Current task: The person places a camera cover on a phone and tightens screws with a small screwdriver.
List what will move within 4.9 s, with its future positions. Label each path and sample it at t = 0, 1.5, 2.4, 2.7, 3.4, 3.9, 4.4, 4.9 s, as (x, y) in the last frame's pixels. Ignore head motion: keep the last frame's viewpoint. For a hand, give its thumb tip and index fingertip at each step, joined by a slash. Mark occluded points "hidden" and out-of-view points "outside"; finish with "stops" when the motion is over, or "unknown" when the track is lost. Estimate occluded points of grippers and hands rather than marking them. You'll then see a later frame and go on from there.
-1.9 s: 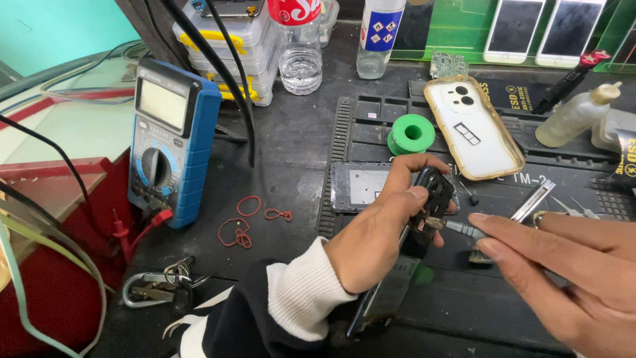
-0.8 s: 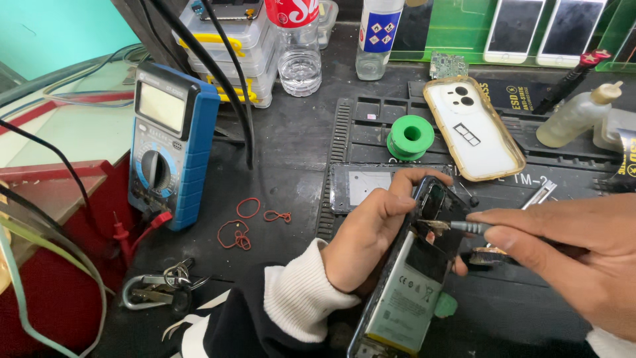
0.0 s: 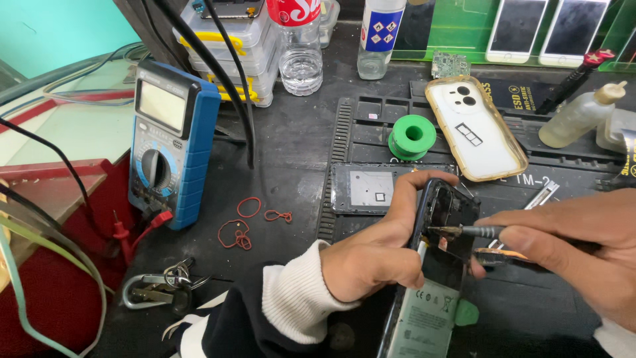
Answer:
small gray screwdriver: (495, 233) (493, 256) (493, 245) (493, 246) (494, 239) (488, 240) (491, 246) (493, 244)
left hand: (414, 280)/(456, 194) (429, 287)/(471, 198) (428, 276)/(457, 180) (428, 276)/(456, 180) (428, 271)/(453, 179) (429, 258)/(453, 179) (422, 272)/(464, 191) (412, 267)/(451, 184)
right hand: (509, 233)/(481, 220) (505, 264)/(476, 254) (507, 251)/(482, 234) (509, 253)/(482, 236) (506, 252)/(481, 231) (502, 252)/(486, 227) (506, 257)/(478, 247) (509, 256)/(486, 247)

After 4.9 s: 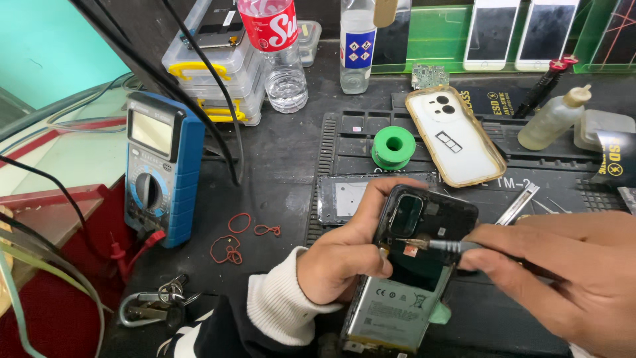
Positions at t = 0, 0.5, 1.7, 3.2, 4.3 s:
opened black smartphone: (407, 272) (416, 265) (411, 269) (402, 260) (465, 291)
small gray screwdriver: (467, 248) (468, 249) (466, 236) (501, 214) (527, 190)
left hand: (384, 273)/(422, 192) (402, 269)/(418, 180) (397, 271)/(413, 175) (392, 252)/(398, 164) (429, 319)/(485, 245)
right hand: (481, 258)/(461, 251) (472, 261)/(471, 242) (475, 221)/(482, 262) (506, 224)/(497, 196) (487, 213)/(480, 234)

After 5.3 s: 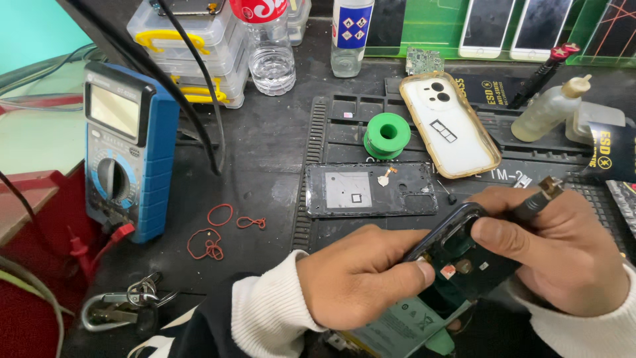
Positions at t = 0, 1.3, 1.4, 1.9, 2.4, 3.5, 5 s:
opened black smartphone: (437, 286) (436, 272) (436, 272) (435, 273) (437, 272) (437, 251) (441, 280)
small gray screwdriver: (527, 210) (542, 224) (542, 224) (537, 226) (533, 230) (496, 200) (535, 200)
left hand: (427, 267)/(446, 276) (430, 267)/(437, 273) (430, 267)/(434, 274) (427, 268)/(426, 275) (425, 266)/(419, 270) (426, 264)/(422, 260) (443, 259)/(443, 276)
right hand: (475, 221)/(455, 230) (481, 232)/(480, 209) (481, 233)/(482, 208) (478, 233)/(477, 213) (476, 233)/(480, 210) (442, 250)/(451, 202) (500, 213)/(457, 206)

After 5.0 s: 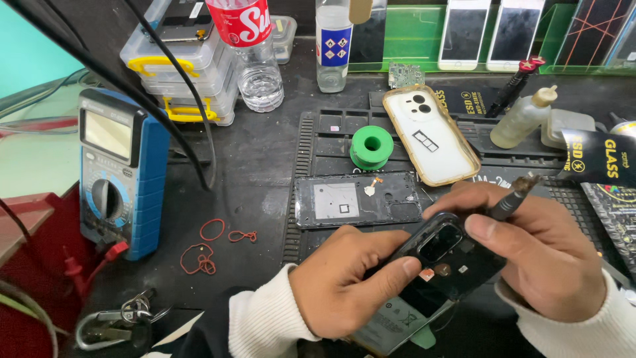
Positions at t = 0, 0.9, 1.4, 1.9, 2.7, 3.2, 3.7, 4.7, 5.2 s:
opened black smartphone: (420, 285) (419, 284) (422, 283) (425, 282) (423, 280) (423, 282) (418, 286) (409, 281) (406, 282)
small gray screwdriver: (505, 206) (488, 215) (480, 211) (485, 209) (485, 208) (485, 211) (479, 205) (464, 190) (455, 192)
left hand: (417, 265)/(421, 282) (414, 264)/(395, 287) (418, 263)/(408, 287) (411, 266)/(401, 281) (409, 265)/(412, 280) (420, 266)/(415, 281) (415, 258)/(422, 280) (405, 240)/(368, 270) (406, 241)/(397, 280)
right hand: (474, 220)/(435, 214) (431, 247)/(449, 246) (419, 247)/(443, 255) (419, 244)/(452, 253) (422, 246)/(452, 246) (421, 245)/(450, 252) (427, 241)/(434, 238) (420, 248)/(418, 218) (423, 236)/(417, 211)

